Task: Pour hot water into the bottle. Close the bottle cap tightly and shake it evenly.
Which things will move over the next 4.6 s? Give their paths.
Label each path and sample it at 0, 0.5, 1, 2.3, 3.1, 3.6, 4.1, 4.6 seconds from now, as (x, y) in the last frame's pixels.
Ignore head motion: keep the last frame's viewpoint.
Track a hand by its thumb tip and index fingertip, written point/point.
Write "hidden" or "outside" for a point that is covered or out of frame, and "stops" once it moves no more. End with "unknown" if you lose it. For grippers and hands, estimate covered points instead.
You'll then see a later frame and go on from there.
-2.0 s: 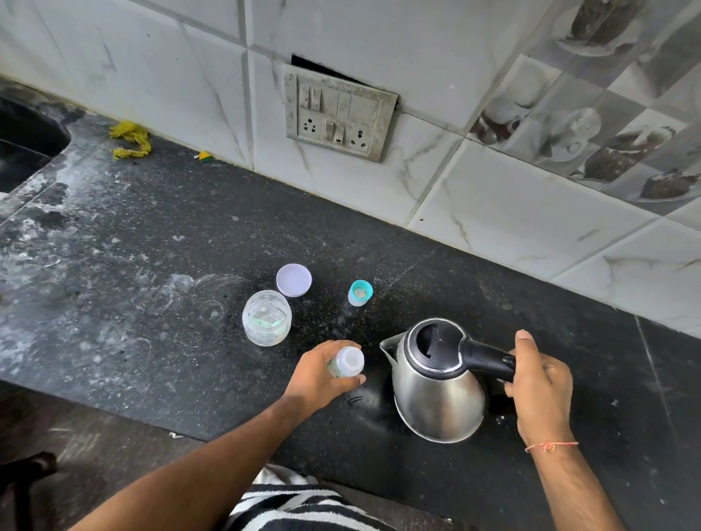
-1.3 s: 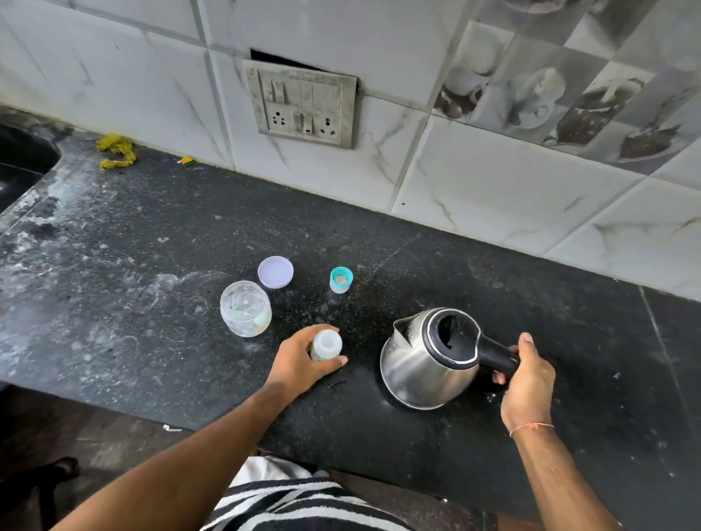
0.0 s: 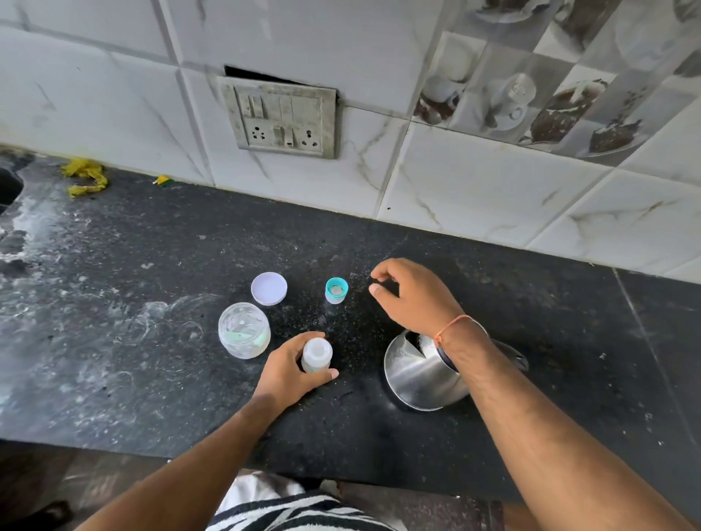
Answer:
teal screw ring with nipple: (336, 288) (337, 289) (340, 289) (320, 350) stops
left hand: (337, 377)/(323, 339) (325, 379)/(319, 339) (323, 379)/(318, 342) (323, 378)/(318, 346) stops
right hand: (374, 285)/(374, 277) (327, 301)/(343, 281) (329, 296)/(342, 280) (316, 364)/(308, 334) (299, 360)/(331, 336) (320, 361)/(301, 339) (324, 356)/(301, 341) (297, 363)/(323, 334)

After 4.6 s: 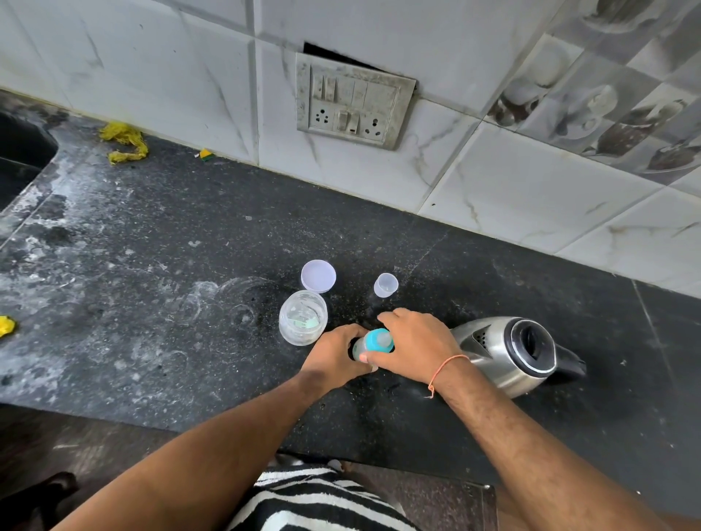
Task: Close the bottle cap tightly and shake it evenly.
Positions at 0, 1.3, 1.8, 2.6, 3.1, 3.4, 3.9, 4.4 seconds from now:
right hand: (364, 354)/(383, 327) (371, 352)/(380, 324) (370, 347)/(387, 329) (372, 346)/(386, 328) (374, 347)/(384, 323) (369, 344)/(383, 324) (388, 284)/(401, 264) (379, 301)/(385, 277)

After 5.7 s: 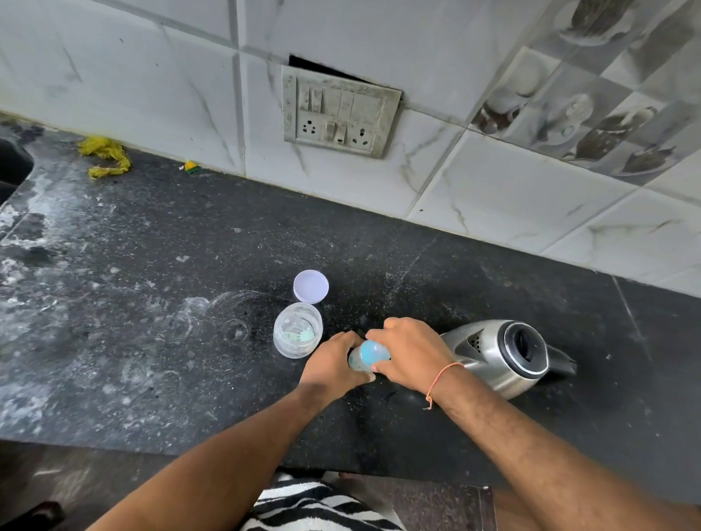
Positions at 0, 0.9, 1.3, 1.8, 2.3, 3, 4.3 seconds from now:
translucent baby bottle: (359, 359) (382, 338) (398, 312) (395, 314) (383, 316) (382, 328) (387, 329)
teal screw ring with nipple: (370, 354) (403, 318) (427, 303) (424, 305) (411, 303) (410, 313) (414, 312)
small clear bottle cap: (376, 351) (413, 307) (441, 299) (437, 302) (423, 296) (422, 306) (428, 305)
left hand: (373, 378)/(362, 353) (371, 412)/(360, 346) (340, 433)/(357, 360) (334, 452)/(355, 362) (335, 448)/(354, 362) stops
right hand: (372, 361)/(375, 343) (382, 329)/(419, 298) (397, 307)/(429, 289) (392, 307)/(424, 292) (377, 311)/(411, 288) (384, 319)/(418, 297) (392, 319)/(424, 299)

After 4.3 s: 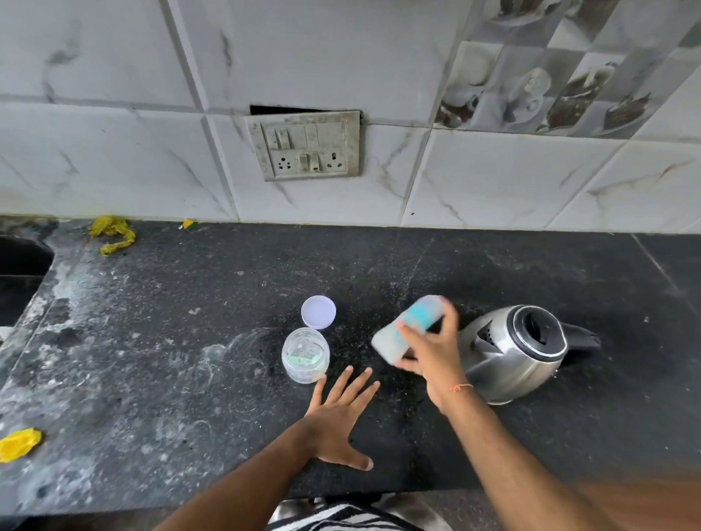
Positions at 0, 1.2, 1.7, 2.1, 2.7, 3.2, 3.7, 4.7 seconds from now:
translucent baby bottle: (395, 339) (405, 336) (399, 346) (388, 365) (395, 351) (397, 359) (398, 350) (401, 336)
teal screw ring with nipple: (418, 317) (432, 319) (426, 328) (403, 336) (419, 331) (420, 337) (424, 332) (426, 319)
small clear bottle cap: (432, 307) (445, 312) (439, 319) (413, 323) (431, 320) (433, 326) (438, 322) (440, 310)
left hand: (368, 466)/(374, 379) (371, 464)/(375, 379) (376, 433)/(377, 378) (375, 436)/(377, 379) (373, 433)/(377, 379) (369, 439)/(377, 380) stops
right hand: (398, 328)/(426, 302) (401, 330)/(432, 307) (397, 339)/(427, 315) (389, 343)/(418, 313) (397, 339)/(427, 315) (397, 343)/(427, 320) (396, 341)/(426, 315) (399, 330)/(430, 304)

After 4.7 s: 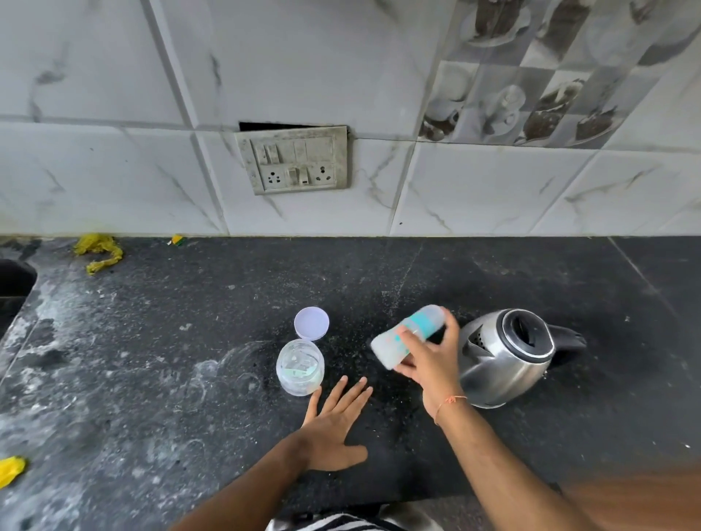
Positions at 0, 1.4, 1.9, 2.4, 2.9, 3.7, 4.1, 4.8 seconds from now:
translucent baby bottle: (395, 344) (375, 387) (373, 387) (372, 390) (375, 390) (373, 382) (376, 363) (392, 343)
teal screw ring with nipple: (419, 326) (382, 354) (379, 354) (376, 356) (379, 355) (382, 348) (392, 333) (417, 324)
small clear bottle cap: (433, 316) (388, 338) (382, 337) (379, 340) (381, 338) (388, 333) (400, 318) (430, 315)
left hand: (362, 450)/(371, 385) (361, 422)/(370, 386) (360, 417)/(371, 386) (360, 416)/(370, 385) (359, 415)/(370, 385) (359, 414)/(371, 386) (358, 413)/(369, 385) (359, 419)/(372, 385)
right hand: (394, 338)/(423, 311) (376, 356)/(400, 322) (372, 354)/(395, 319) (376, 349)/(402, 319) (375, 352)/(401, 319) (373, 351)/(398, 317) (377, 341)/(404, 309) (392, 337)/(420, 310)

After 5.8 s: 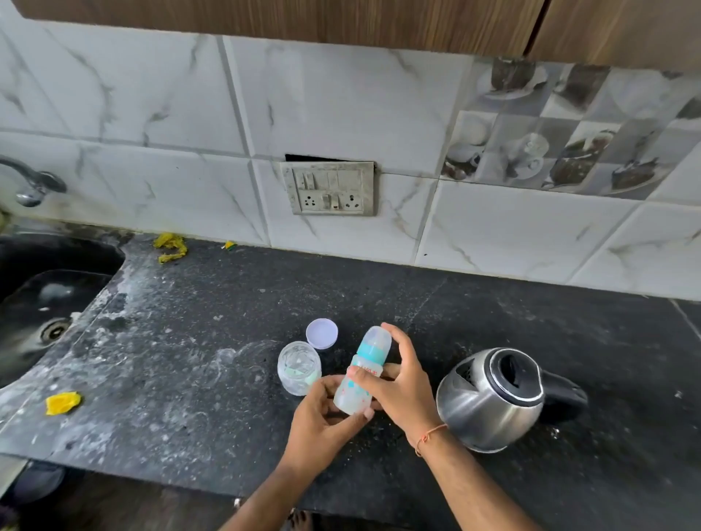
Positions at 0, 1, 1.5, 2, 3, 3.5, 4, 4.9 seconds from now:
translucent baby bottle: (357, 386) (369, 377) (377, 370) (380, 364) (364, 375) (368, 373) (366, 385) (360, 408)
teal screw ring with nipple: (371, 354) (389, 347) (401, 346) (407, 346) (389, 351) (395, 349) (389, 361) (371, 375)
small clear bottle cap: (378, 338) (398, 334) (414, 335) (421, 337) (402, 339) (407, 338) (401, 349) (377, 358)
left hand: (370, 412)/(351, 387) (328, 462)/(334, 390) (317, 478)/(333, 411) (318, 477)/(333, 410) (319, 477)/(335, 408) (330, 475)/(336, 410) (343, 458)/(335, 411) (339, 463)/(337, 410)
right hand: (350, 369)/(380, 324) (367, 364)/(396, 328) (375, 361)/(408, 330) (377, 359)/(412, 332) (362, 365)/(396, 335) (368, 363)/(401, 334) (366, 374)/(398, 344) (359, 381)/(387, 346)

